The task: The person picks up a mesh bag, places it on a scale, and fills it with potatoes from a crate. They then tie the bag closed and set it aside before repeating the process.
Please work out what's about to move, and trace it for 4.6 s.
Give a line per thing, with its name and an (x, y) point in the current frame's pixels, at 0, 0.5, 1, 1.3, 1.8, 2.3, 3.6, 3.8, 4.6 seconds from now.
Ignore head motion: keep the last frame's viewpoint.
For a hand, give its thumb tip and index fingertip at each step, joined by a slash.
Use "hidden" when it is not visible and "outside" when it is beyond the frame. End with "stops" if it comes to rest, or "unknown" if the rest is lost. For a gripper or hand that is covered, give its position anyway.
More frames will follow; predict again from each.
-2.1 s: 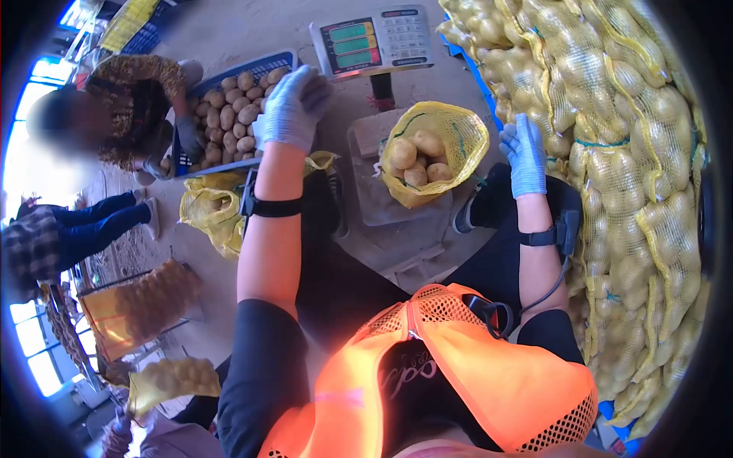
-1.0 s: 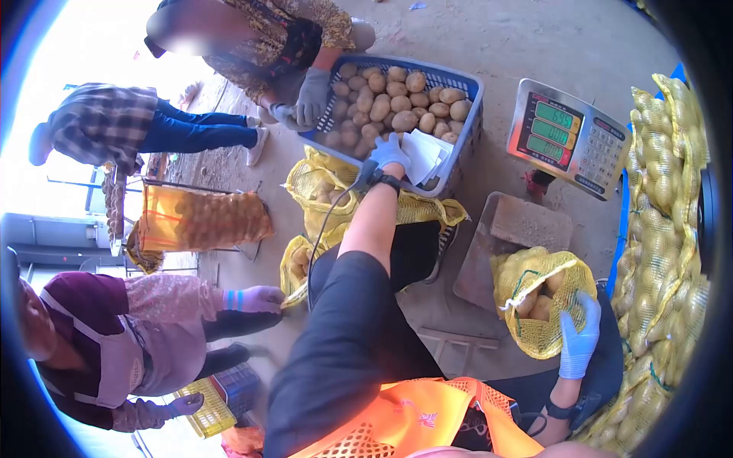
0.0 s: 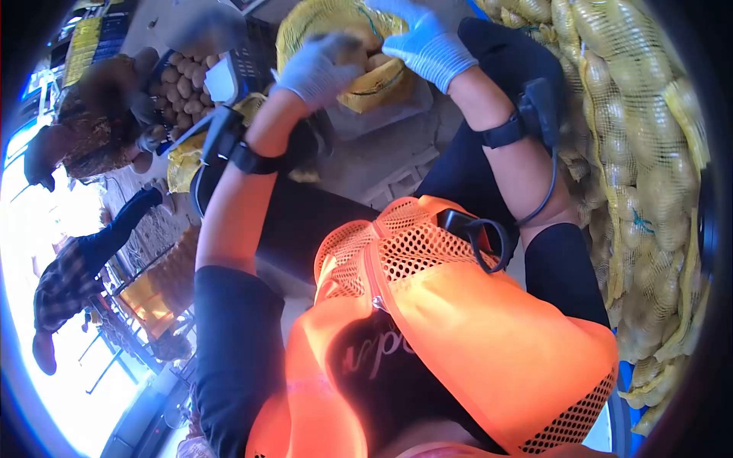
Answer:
yellow mesh bag of potatoes: (349, 55) (346, 55) (346, 55) (346, 55) (346, 55) (346, 55) (347, 60) (343, 70) (337, 118)
white paper label: hidden hidden hidden hidden (222, 79) (219, 78) (331, 80) (321, 97) hidden
left hand: (351, 67)/(355, 48) (252, 55)/(259, 46) (271, 102)/(273, 105) (256, 108)/(260, 111) (236, 85)/(220, 86) (229, 84)/(225, 90) (350, 109)/(341, 93) (332, 115)/(322, 99) (208, 54)/(248, 76)
right hand: (381, 42)/(372, 6) outside (254, 334)/(229, 358) (218, 306)/(185, 307) (453, 9)/outside (408, 76)/(410, 53) (398, 97)/(401, 87) (399, 98)/(400, 102) (339, 107)/(355, 26)

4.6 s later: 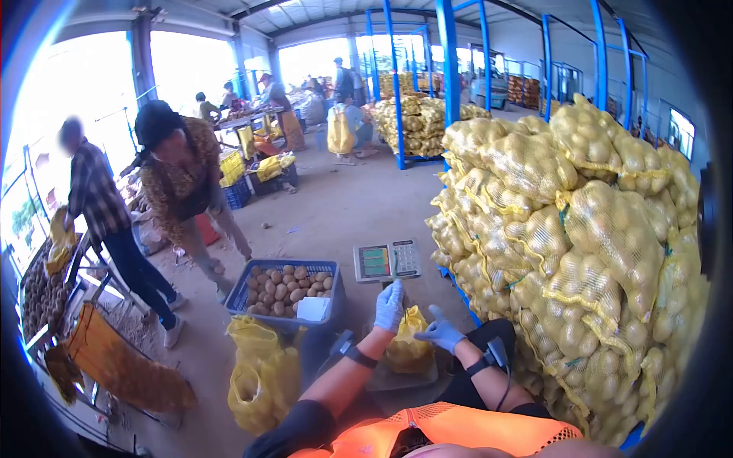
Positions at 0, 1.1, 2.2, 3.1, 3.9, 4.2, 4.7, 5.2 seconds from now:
yellow mesh bag of potatoes: (410, 341) (422, 327) (415, 336) (407, 339) (415, 338) stops
left hand: (404, 283)/(408, 299) (458, 338)/(458, 333) (429, 317)/(426, 316) (426, 308)/(430, 306) (417, 299)/(419, 297) (384, 314)/(382, 316) (422, 344)/(423, 338) (447, 328)/(450, 322)
right hand: (413, 336)/(428, 307) (411, 328)/(412, 331) (405, 342)/(409, 337) (430, 315)/(420, 335) (425, 347)/(425, 330) (431, 314)/(433, 320) (431, 315)/(427, 316) (436, 319)/(424, 325)

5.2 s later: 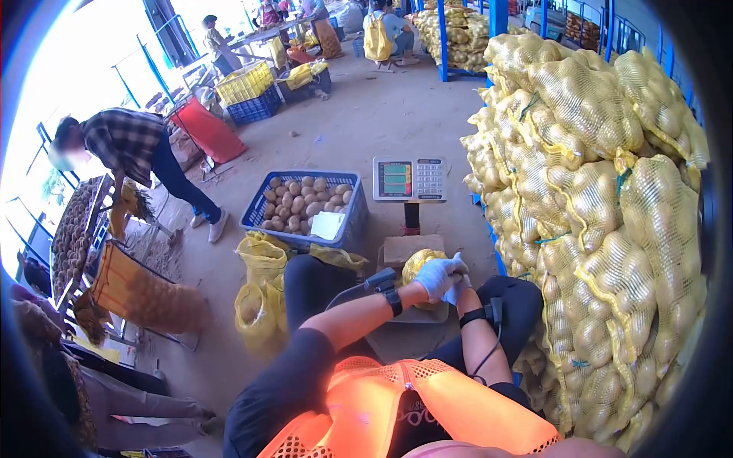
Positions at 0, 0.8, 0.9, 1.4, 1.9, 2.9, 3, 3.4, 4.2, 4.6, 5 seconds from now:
yellow mesh bag of potatoes: (424, 275) (435, 274) (434, 275) (431, 275) (433, 268) (439, 289) (435, 290) (625, 265) hidden hidden hidden
left hand: (459, 276)/(464, 270) (429, 250)/(428, 250) (426, 251)/(423, 251) (418, 285)/(417, 285) (428, 256)/(435, 265) (388, 270)/(400, 283) (381, 272)/(394, 282) (440, 208)/(472, 201) (423, 296)/(423, 297) (331, 283)/(324, 269) (332, 286)/(325, 273)
right hand: (453, 258)/(440, 262) (429, 267)/(432, 265) (422, 274)/(426, 263) (424, 257)/(430, 260) (432, 262)/(435, 260) (419, 270)/(422, 268) (411, 271)/(417, 271) (630, 146)/(656, 130) (542, 326)/(583, 308) (446, 304)/(456, 294) (297, 369)/(311, 275)

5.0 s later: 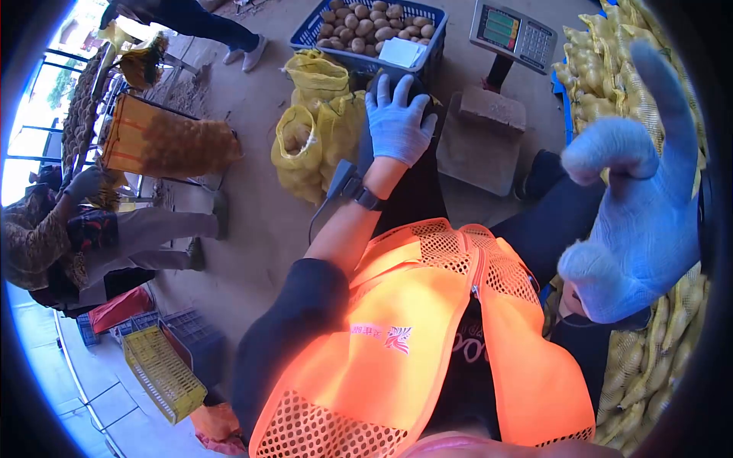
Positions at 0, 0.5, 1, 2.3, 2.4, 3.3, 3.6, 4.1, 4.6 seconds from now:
yellow mesh bag of potatoes: (298, 149) (298, 149) (298, 149) (297, 173) (297, 179) (306, 177) stops
left hand: (431, 118)/(427, 100) (416, 116)/(411, 101) (421, 113)/(414, 100) (286, 180)/(286, 175) (285, 190)/(285, 186) (377, 209)/(376, 209) (362, 209)/(355, 212) (360, 240)/(354, 241) (352, 175)/(367, 177)

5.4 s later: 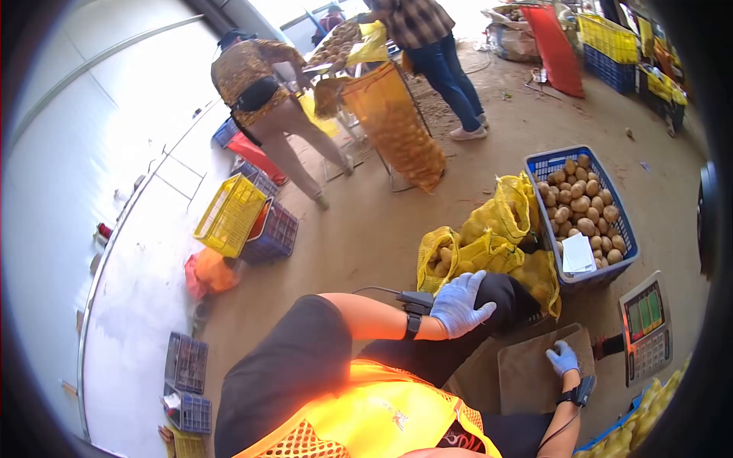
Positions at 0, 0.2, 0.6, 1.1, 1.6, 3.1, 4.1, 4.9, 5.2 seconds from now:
left hand: (493, 304)/(483, 271) (493, 308)/(484, 274) (494, 328)/(493, 291) (495, 332)/(496, 296) unknown
right hand: (549, 352)/(559, 342) (539, 370)/(545, 363) (554, 371)/(559, 367) (545, 380)/(554, 374) (553, 375)/(564, 365) (556, 378)/(563, 374) (566, 407)/(569, 404) outside/(486, 457) (312, 447)/(308, 432)

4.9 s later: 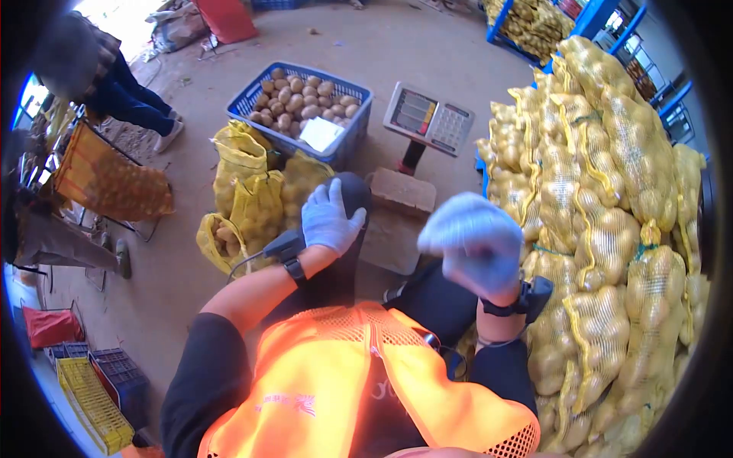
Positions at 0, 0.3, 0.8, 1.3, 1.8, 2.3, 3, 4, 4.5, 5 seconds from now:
yellow mesh bag of potatoes: (222, 242) (222, 242) (222, 242) (222, 242) (213, 236) (218, 235) (219, 245) (184, 277) (409, 228) (414, 224)
left hand: (360, 212)/(334, 181) (353, 214)/(329, 184) (341, 210)/(316, 182) (287, 211)/(266, 196) (235, 246)/(223, 233) (209, 238)/(209, 233) (219, 257)/(214, 250) (42, 325)/(60, 245) (422, 222)/(428, 206) (429, 211)/(435, 201)
right hand: (447, 258)/(435, 242) (350, 426)/(323, 422) (358, 307)/(356, 293) (383, 304)/(382, 292) (462, 257)/(481, 244) (467, 269)/(481, 261) (453, 283)/(463, 279) (351, 256)/(322, 256) (431, 246)/(409, 234) (415, 231)/(400, 220)

